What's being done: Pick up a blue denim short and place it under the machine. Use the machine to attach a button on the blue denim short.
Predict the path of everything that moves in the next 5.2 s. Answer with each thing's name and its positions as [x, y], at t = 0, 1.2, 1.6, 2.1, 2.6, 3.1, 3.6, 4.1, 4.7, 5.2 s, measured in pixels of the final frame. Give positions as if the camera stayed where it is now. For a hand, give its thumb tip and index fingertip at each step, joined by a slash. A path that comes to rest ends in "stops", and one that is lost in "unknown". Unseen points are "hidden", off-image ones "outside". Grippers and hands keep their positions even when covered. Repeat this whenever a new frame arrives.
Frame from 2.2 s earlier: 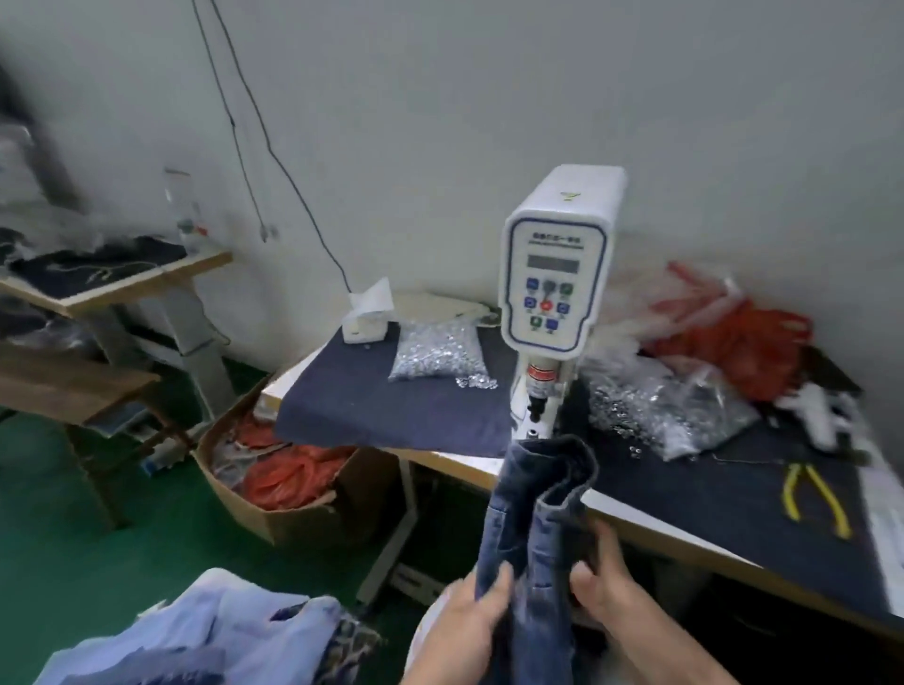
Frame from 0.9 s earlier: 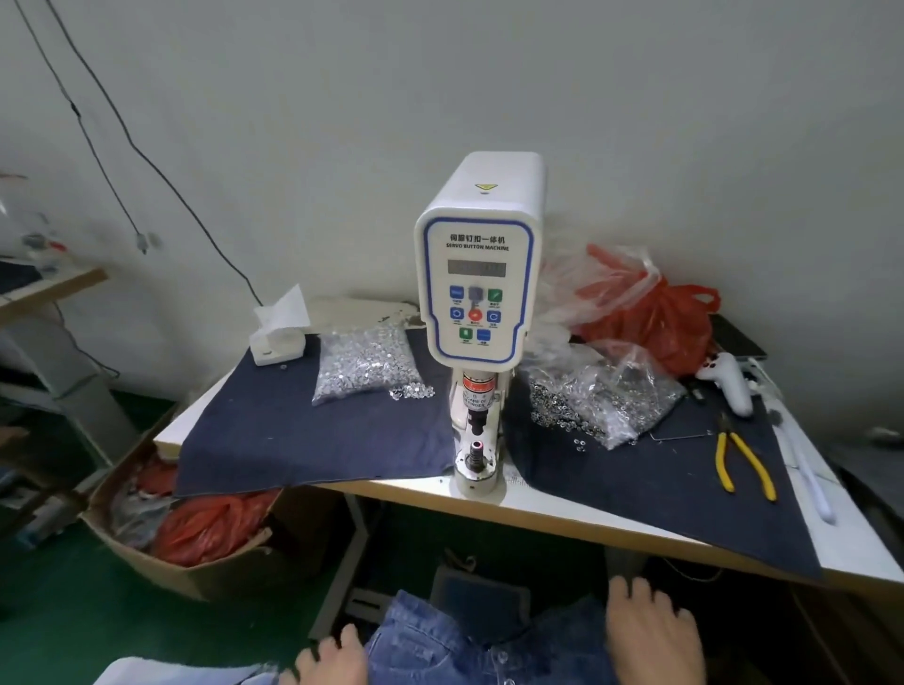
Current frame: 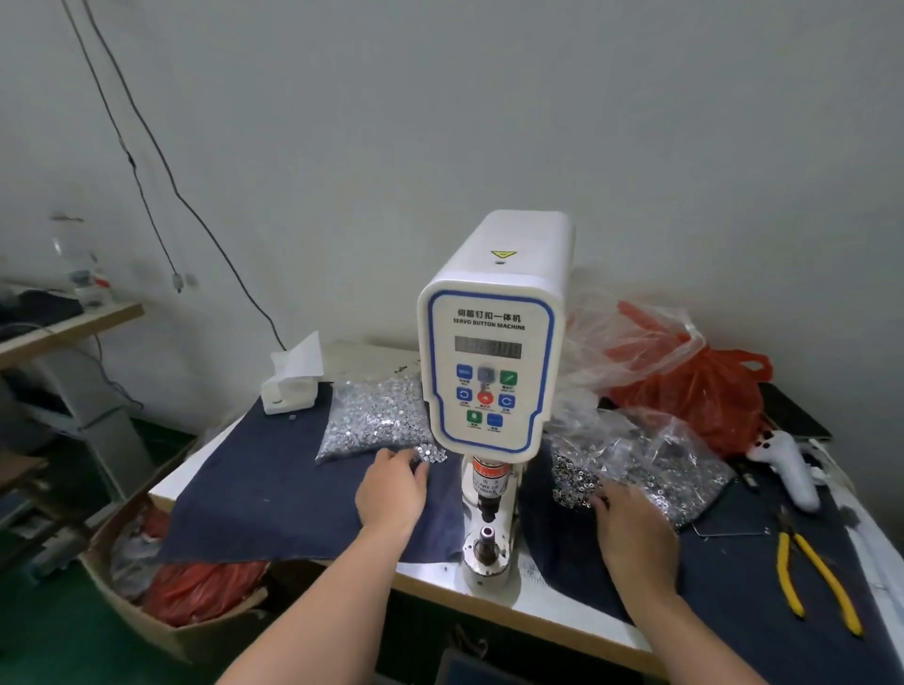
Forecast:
small silver button cap: hidden [561, 476] [498, 509] [496, 509] [494, 514] hidden hidden hidden hidden hidden
small silver button tack: hidden [432, 474] [429, 477] [428, 472] [427, 472] [480, 518] [487, 521] hidden hidden hidden
left hand: [423, 457]/[415, 451] [430, 476]/[435, 467] [426, 482]/[432, 478] [424, 478]/[429, 471] [425, 477]/[430, 471] [481, 520]/[488, 524] [485, 525]/[486, 526] [452, 518]/[462, 531] outside [511, 658]/[521, 624]
right hand: [595, 500]/[601, 505] [559, 474]/[565, 491] [488, 510]/[488, 525] [488, 509]/[485, 523] [486, 511]/[477, 523] [590, 509]/[567, 530] [582, 512]/[564, 541] [566, 548]/[566, 584] outside [577, 624]/[569, 557]

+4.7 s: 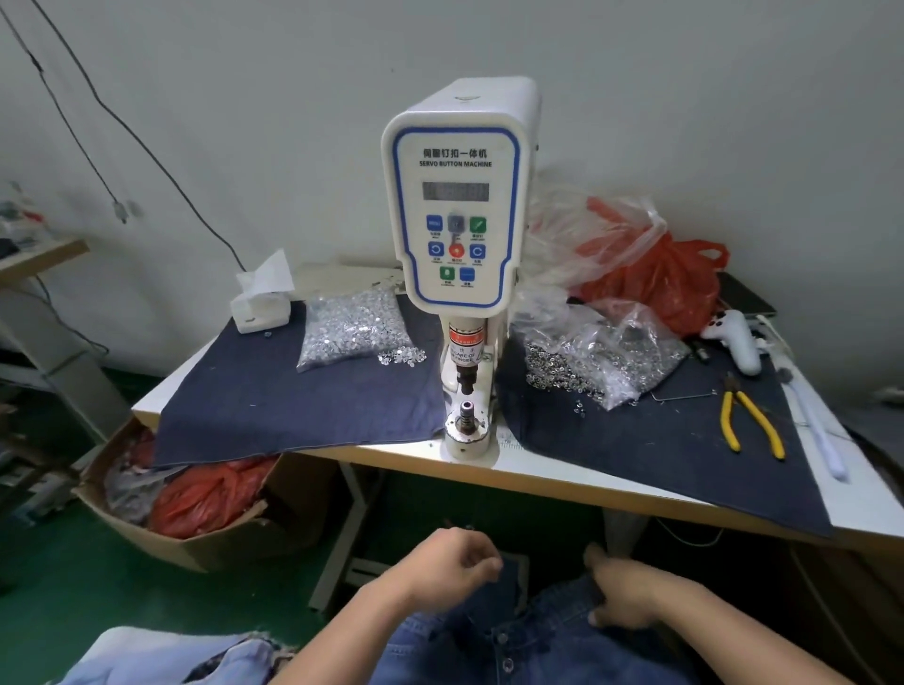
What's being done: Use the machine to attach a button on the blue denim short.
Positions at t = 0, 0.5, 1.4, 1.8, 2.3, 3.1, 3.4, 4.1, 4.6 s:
blue denim shorts: [516, 643] [528, 594] [484, 551] [492, 554] [451, 553] [450, 549] [463, 558] [452, 561] [521, 545]
left hand: [503, 560]/[504, 567] [490, 489]/[499, 466] [417, 417]/[429, 441] [460, 435]/[443, 466] [383, 432]/[339, 438] [423, 465]/[448, 464] [416, 475]/[436, 459] [468, 450]/[485, 453] [450, 466]/[465, 457]
right hand: [582, 613]/[586, 551] [547, 456]/[539, 404] [531, 436]/[518, 446] [504, 515]/[494, 499] [505, 494]/[506, 526] [486, 514]/[467, 494] [483, 479]/[468, 482] [454, 469]/[445, 402] [553, 458]/[541, 456]

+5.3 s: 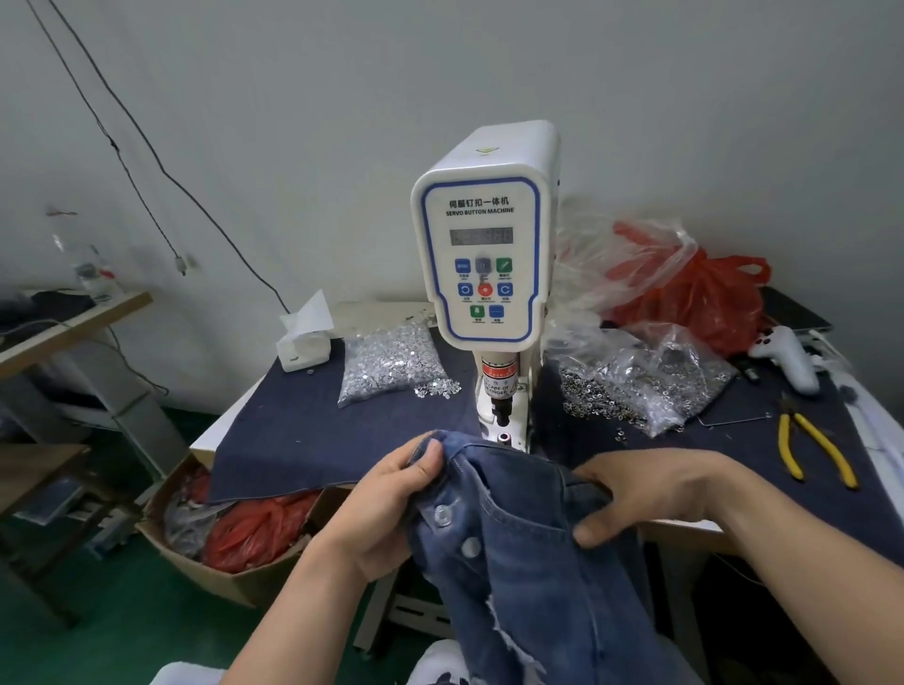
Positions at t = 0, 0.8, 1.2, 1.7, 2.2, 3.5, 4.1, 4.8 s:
blue denim shorts: [537, 565] [542, 539] [535, 519] [532, 515] [531, 502] [522, 514] [524, 523] [524, 524]
left hand: [459, 452]/[480, 458] [487, 451]/[496, 473] [483, 447]/[495, 445] [485, 454]/[483, 453] [493, 428]/[474, 443] [483, 435]/[476, 447] [478, 426]/[464, 449] [478, 423]/[468, 449]
right hand: [573, 540]/[557, 533] [527, 454]/[534, 480] [524, 437]/[542, 463] [529, 445]/[533, 447] [529, 431]/[534, 452] [520, 406]/[528, 456] [522, 413]/[520, 452] [523, 413]/[518, 452]

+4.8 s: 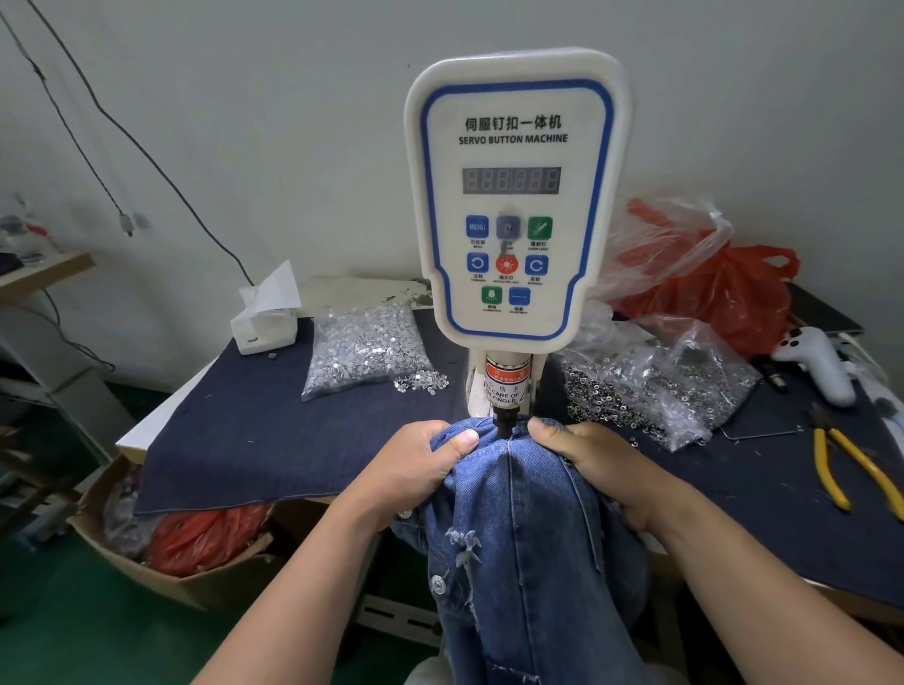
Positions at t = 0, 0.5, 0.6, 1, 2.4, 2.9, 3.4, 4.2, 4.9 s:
blue denim shorts: [525, 558] [527, 560] [526, 558] [523, 563] [556, 556] [586, 579] [489, 573] [477, 550] [474, 555]
left hand: [472, 430]/[459, 461] [474, 431]/[457, 462] [473, 429]/[460, 463] [474, 431]/[466, 462] [512, 450]/[496, 460] [450, 490]/[484, 474] [464, 440]/[473, 469] [429, 398]/[395, 429] [427, 404]/[387, 432]
right hand: [528, 420]/[520, 466] [527, 421]/[519, 465] [527, 421]/[520, 466] [527, 420]/[517, 464] [528, 434]/[539, 479] [603, 505]/[618, 515] [685, 395]/[679, 386] [614, 395]/[619, 399] [615, 389]/[615, 396]

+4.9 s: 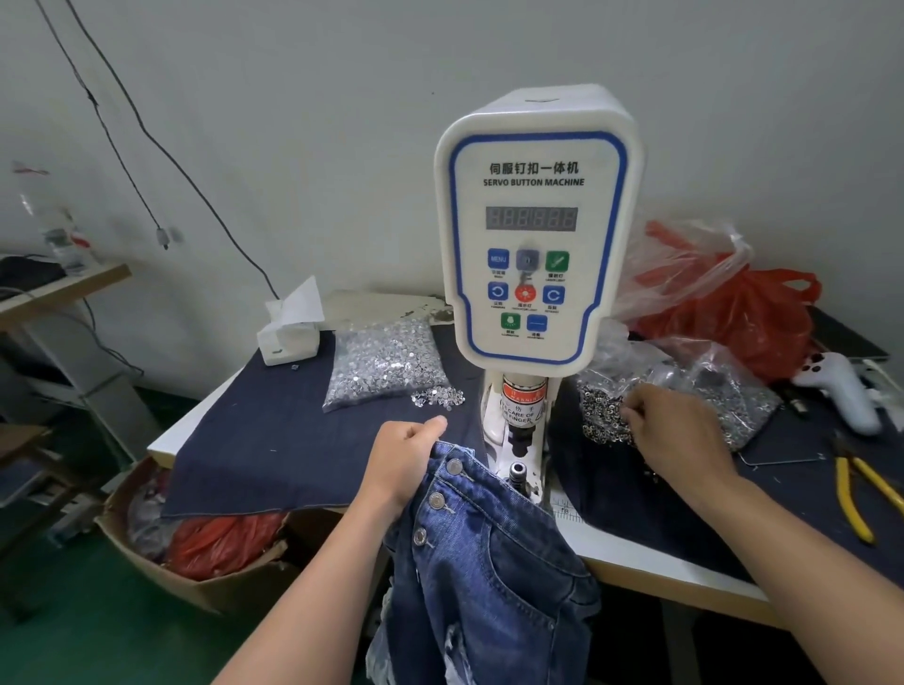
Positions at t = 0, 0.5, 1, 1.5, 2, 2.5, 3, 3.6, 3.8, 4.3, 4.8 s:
blue denim shorts: [487, 572] [488, 574] [485, 574] [486, 574] [490, 581] [504, 589] [566, 591] [569, 586] [570, 587] [570, 588] [572, 599]
left hand: [443, 419]/[404, 446] [443, 419]/[405, 451] [443, 418]/[406, 452] [445, 419]/[407, 454] [452, 424]/[410, 451] [472, 431]/[458, 467] [414, 398]/[410, 394] [457, 400]/[447, 387] [454, 408]/[457, 398] [453, 410]/[457, 404] [433, 414]/[437, 402]
right hand: [630, 410]/[630, 417] [518, 465]/[525, 470] [518, 454]/[516, 464] [517, 453]/[513, 462] [544, 459]/[514, 463] [531, 539]/[559, 544] [545, 503]/[574, 524] stops

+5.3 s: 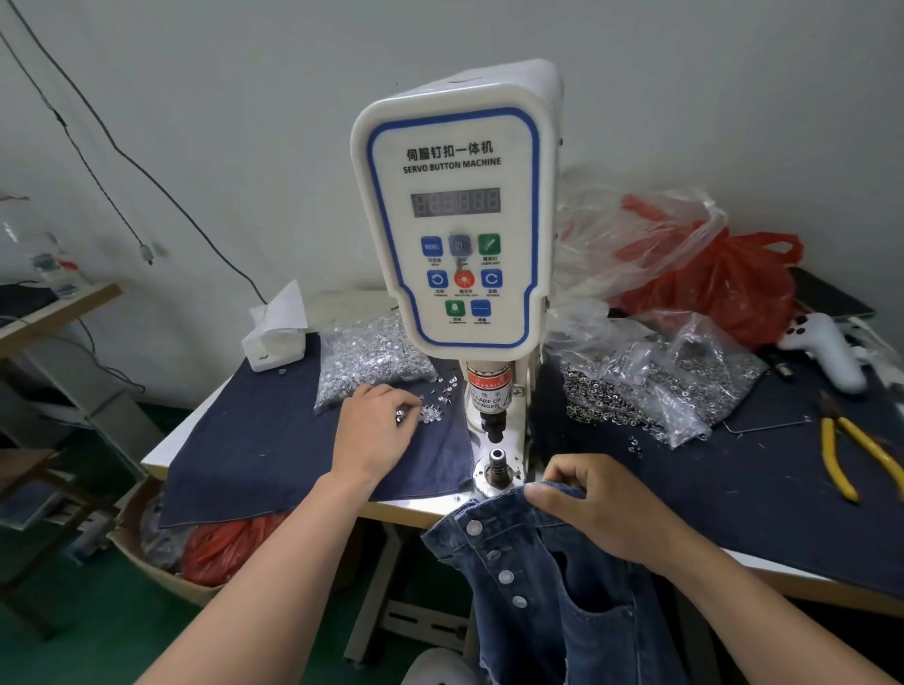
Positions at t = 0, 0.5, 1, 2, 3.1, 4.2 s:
blue denim shorts: [558, 590] [561, 592] [571, 609] [567, 614] [571, 621] [531, 564]
small silver button tack: hidden [410, 407] [485, 440] [496, 445] hidden hidden
left hand: [415, 404]/[417, 401] [412, 407]/[412, 409] [482, 445]/[487, 450] [496, 449]/[492, 453] [498, 504]/[472, 490] [462, 427]/[465, 451]
right hand: [524, 488]/[560, 507] [524, 489]/[562, 509] [525, 489]/[562, 508] [523, 490]/[558, 506] [522, 486]/[541, 513] [535, 450]/[530, 472]

